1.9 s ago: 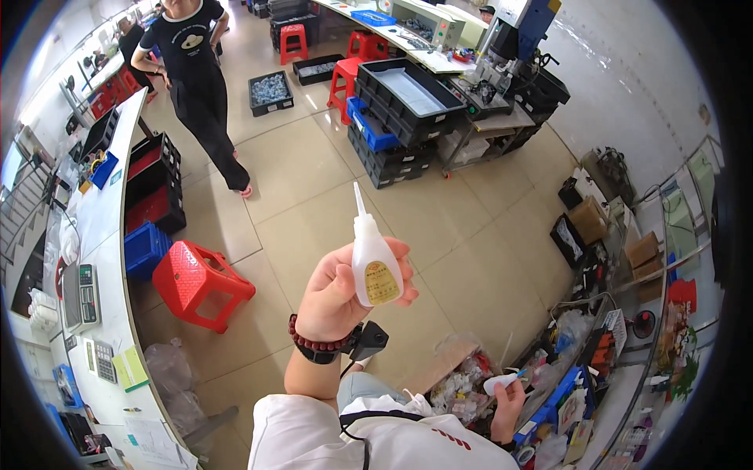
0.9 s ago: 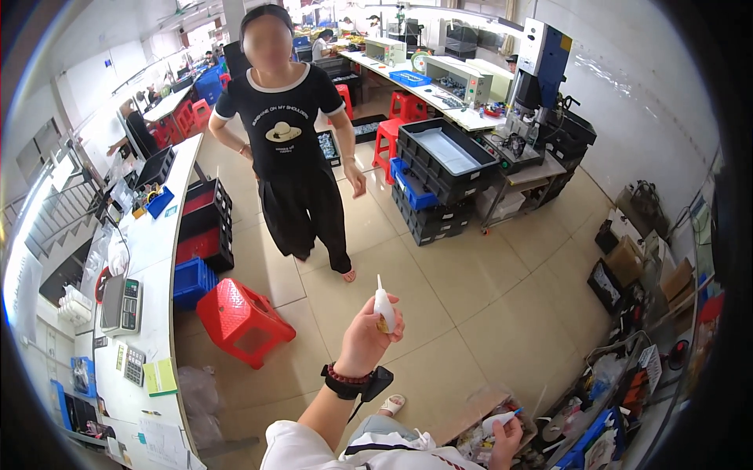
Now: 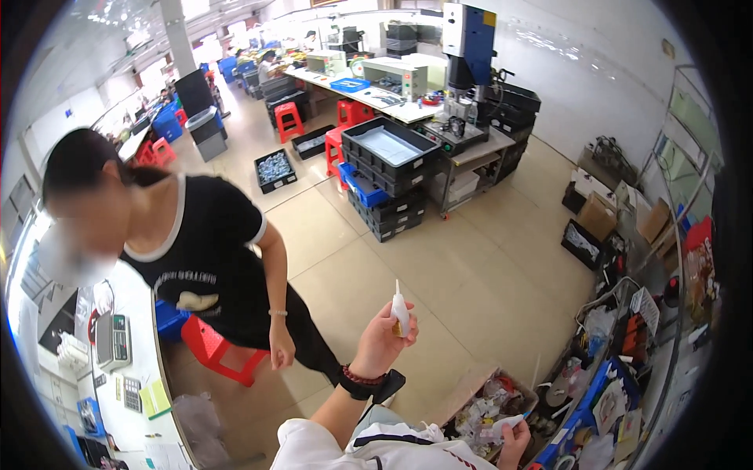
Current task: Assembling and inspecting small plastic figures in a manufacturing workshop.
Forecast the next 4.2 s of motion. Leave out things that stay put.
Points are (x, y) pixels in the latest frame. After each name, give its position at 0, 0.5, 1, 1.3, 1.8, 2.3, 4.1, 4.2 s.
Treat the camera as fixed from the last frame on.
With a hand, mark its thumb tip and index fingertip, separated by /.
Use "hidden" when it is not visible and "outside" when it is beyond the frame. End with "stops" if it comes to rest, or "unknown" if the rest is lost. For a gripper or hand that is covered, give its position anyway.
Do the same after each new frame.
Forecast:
white glue bottle with yellow label and long nozzle: (400, 314) (458, 316) hidden hidden hidden hidden hidden hidden
small white glue bottle with blue tip: (506, 427) (506, 440) (502, 440) (509, 454) (522, 460) outside hidden hidden
left hand: (394, 318)/(409, 305) (446, 316)/(467, 308) (479, 303)/(494, 308) (544, 329)/(553, 337) (572, 334)/(579, 338) (564, 330)/(577, 334) (544, 376)/(553, 382) (542, 376)/(551, 383)
right hand: (507, 423)/(507, 420) (502, 441)/(505, 437) (499, 442)/(501, 439) (503, 454)/(507, 454) (516, 461)/(518, 462) outside unknown

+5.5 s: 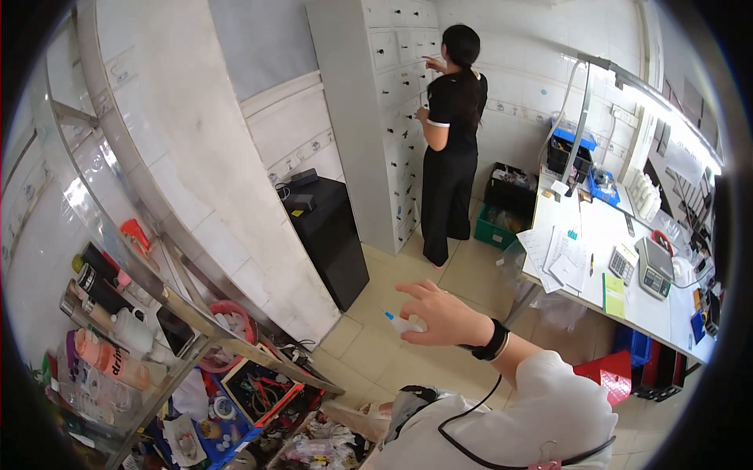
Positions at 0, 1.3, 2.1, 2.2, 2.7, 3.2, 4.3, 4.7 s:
small white glue bottle with blue tip: (405, 325) (394, 327) (356, 369) (355, 378) outside outside hidden hidden
right hand: (407, 336)/(407, 320) (397, 337)/(396, 322) (366, 376)/(359, 361) (360, 388)/(352, 373) outside outside unknown

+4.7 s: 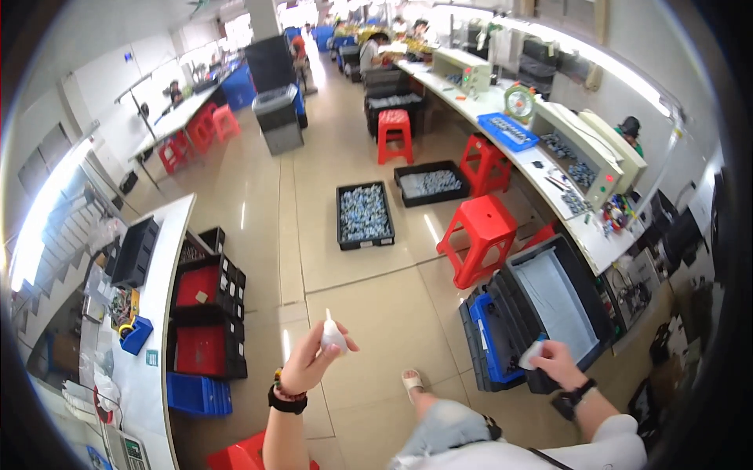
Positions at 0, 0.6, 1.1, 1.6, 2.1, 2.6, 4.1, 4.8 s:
white glue bottle with yellow label and long nozzle: (333, 337) (256, 163) (229, 136) (296, 83) (315, 51) (311, 54) (309, 32) (307, 30)
small white glue bottle with blue tip: (532, 355) (353, 165) (294, 100) (320, 62) (336, 55) (333, 46) (321, 35) (317, 32)
left hand: (345, 350)/(346, 340) (256, 165)/(257, 168) (233, 135)/(234, 138) (294, 83)/(296, 84) (315, 51)/(316, 52) (312, 53)/(314, 55) (308, 32)/(309, 33) (307, 30)/(307, 31)
right hand: (525, 361)/(526, 357) (350, 168)/(355, 165) (294, 100)/(294, 98) (318, 64)/(319, 62) (335, 55)/(337, 54) (331, 47)/(332, 47) (320, 35)/(321, 35) (316, 32)/(317, 32)

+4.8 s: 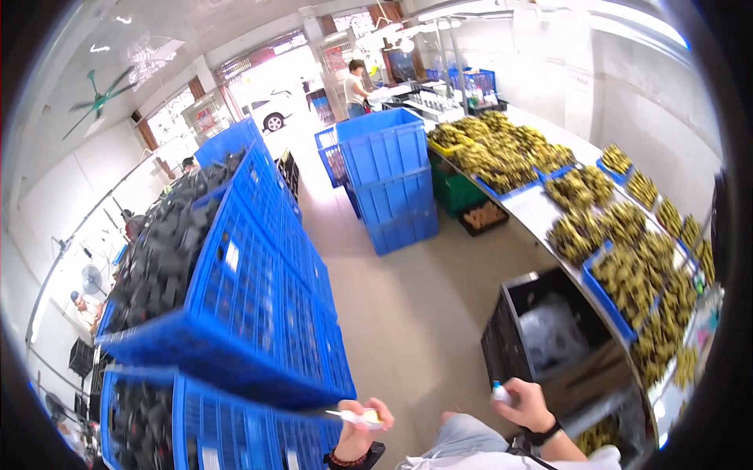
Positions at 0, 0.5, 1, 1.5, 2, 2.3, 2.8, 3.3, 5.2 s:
white glue bottle with yellow label and long nozzle: (359, 417) (301, 218) (290, 161) (290, 127) (290, 119) (290, 115) (288, 115) (290, 103) (286, 98)
small white glue bottle with blue tip: (502, 395) (333, 187) (300, 142) (315, 128) (297, 119) (313, 115) (302, 109) (307, 105) (301, 98)
left hand: (360, 420)/(360, 412) (311, 217)/(308, 214) (292, 160)/(292, 162) (291, 127)/(291, 127) (280, 137)/(280, 137) (291, 115)/(291, 116) (290, 114)/(289, 115) (291, 103)/(291, 103) (286, 98)/(286, 99)
right hand: (492, 402)/(502, 393) (330, 192)/(332, 189) (298, 143)/(301, 143) (313, 128)/(315, 128) (297, 119)/(298, 118) (312, 116)/(313, 115) (302, 110)/(302, 109) (306, 106)/(307, 105) (300, 98)/(301, 98)

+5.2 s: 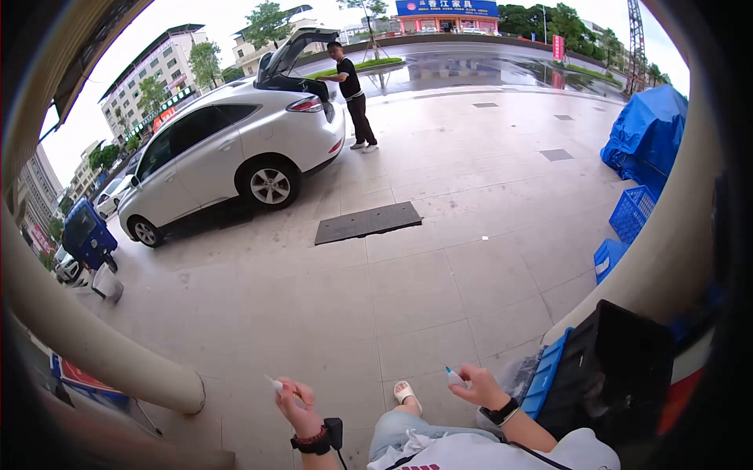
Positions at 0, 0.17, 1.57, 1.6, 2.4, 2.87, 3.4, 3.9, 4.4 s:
white glue bottle with yellow label and long nozzle: (279, 388) (268, 270) (322, 82) (323, 81) (327, 78) (329, 74) (357, 111) (358, 114) (367, 115)
small white glue bottle with blue tip: (455, 378) (458, 330) (437, 144) (436, 142) (422, 133) (423, 132) (404, 120) (384, 113) (378, 112)
left hand: (276, 378)/(288, 387) (271, 262)/(279, 266) (325, 78)/(324, 83) (326, 78)/(324, 83) (331, 75)/(328, 79) (333, 71)/(332, 75) (356, 108)/(358, 111) (357, 111)/(359, 115) (374, 113)/(371, 115)
right hand: (445, 384)/(454, 375) (453, 336)/(464, 330) (435, 145)/(440, 146) (434, 143)/(439, 145) (420, 134)/(424, 134) (420, 134)/(425, 134) (401, 121)/(405, 122) (382, 113)/(385, 114) (378, 113)/(378, 114)

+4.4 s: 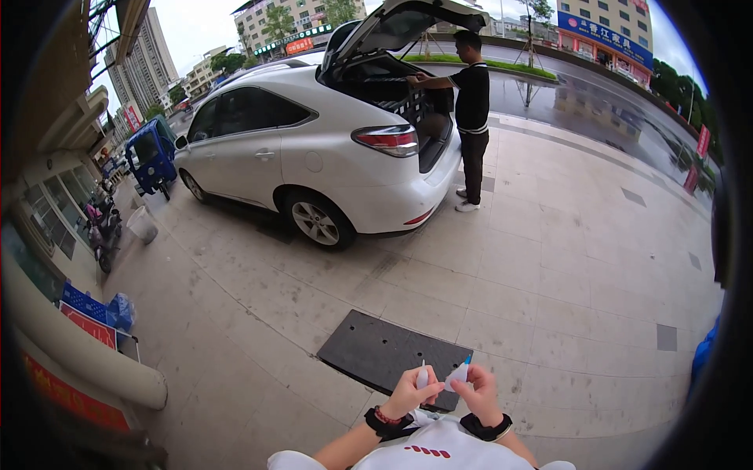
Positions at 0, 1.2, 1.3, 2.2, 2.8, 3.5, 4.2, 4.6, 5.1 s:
white glue bottle with yellow label and long nozzle: (422, 378) (399, 378) (397, 378) (388, 380) (393, 383) (393, 383) (392, 375) (389, 372) (400, 377)
small white glue bottle with blue tip: (459, 375) (433, 380) (431, 380) (436, 383) (445, 385) (443, 384) (437, 381) (435, 379) (443, 378)
left hand: (442, 383)/(429, 388) (419, 387)/(409, 388) (416, 387)/(407, 387) (399, 370)/(395, 379) (401, 373)/(399, 385) (397, 374)/(395, 380) (400, 367)/(395, 374) (376, 356)/(392, 369) (403, 363)/(404, 377)
right hand: (453, 382)/(456, 375) (428, 390)/(429, 381) (426, 391)/(427, 381) (430, 392)/(432, 385) (439, 393)/(441, 385) (438, 393)/(439, 385) (432, 391)/(434, 381) (431, 389)/(432, 379) (439, 387)/(441, 378)

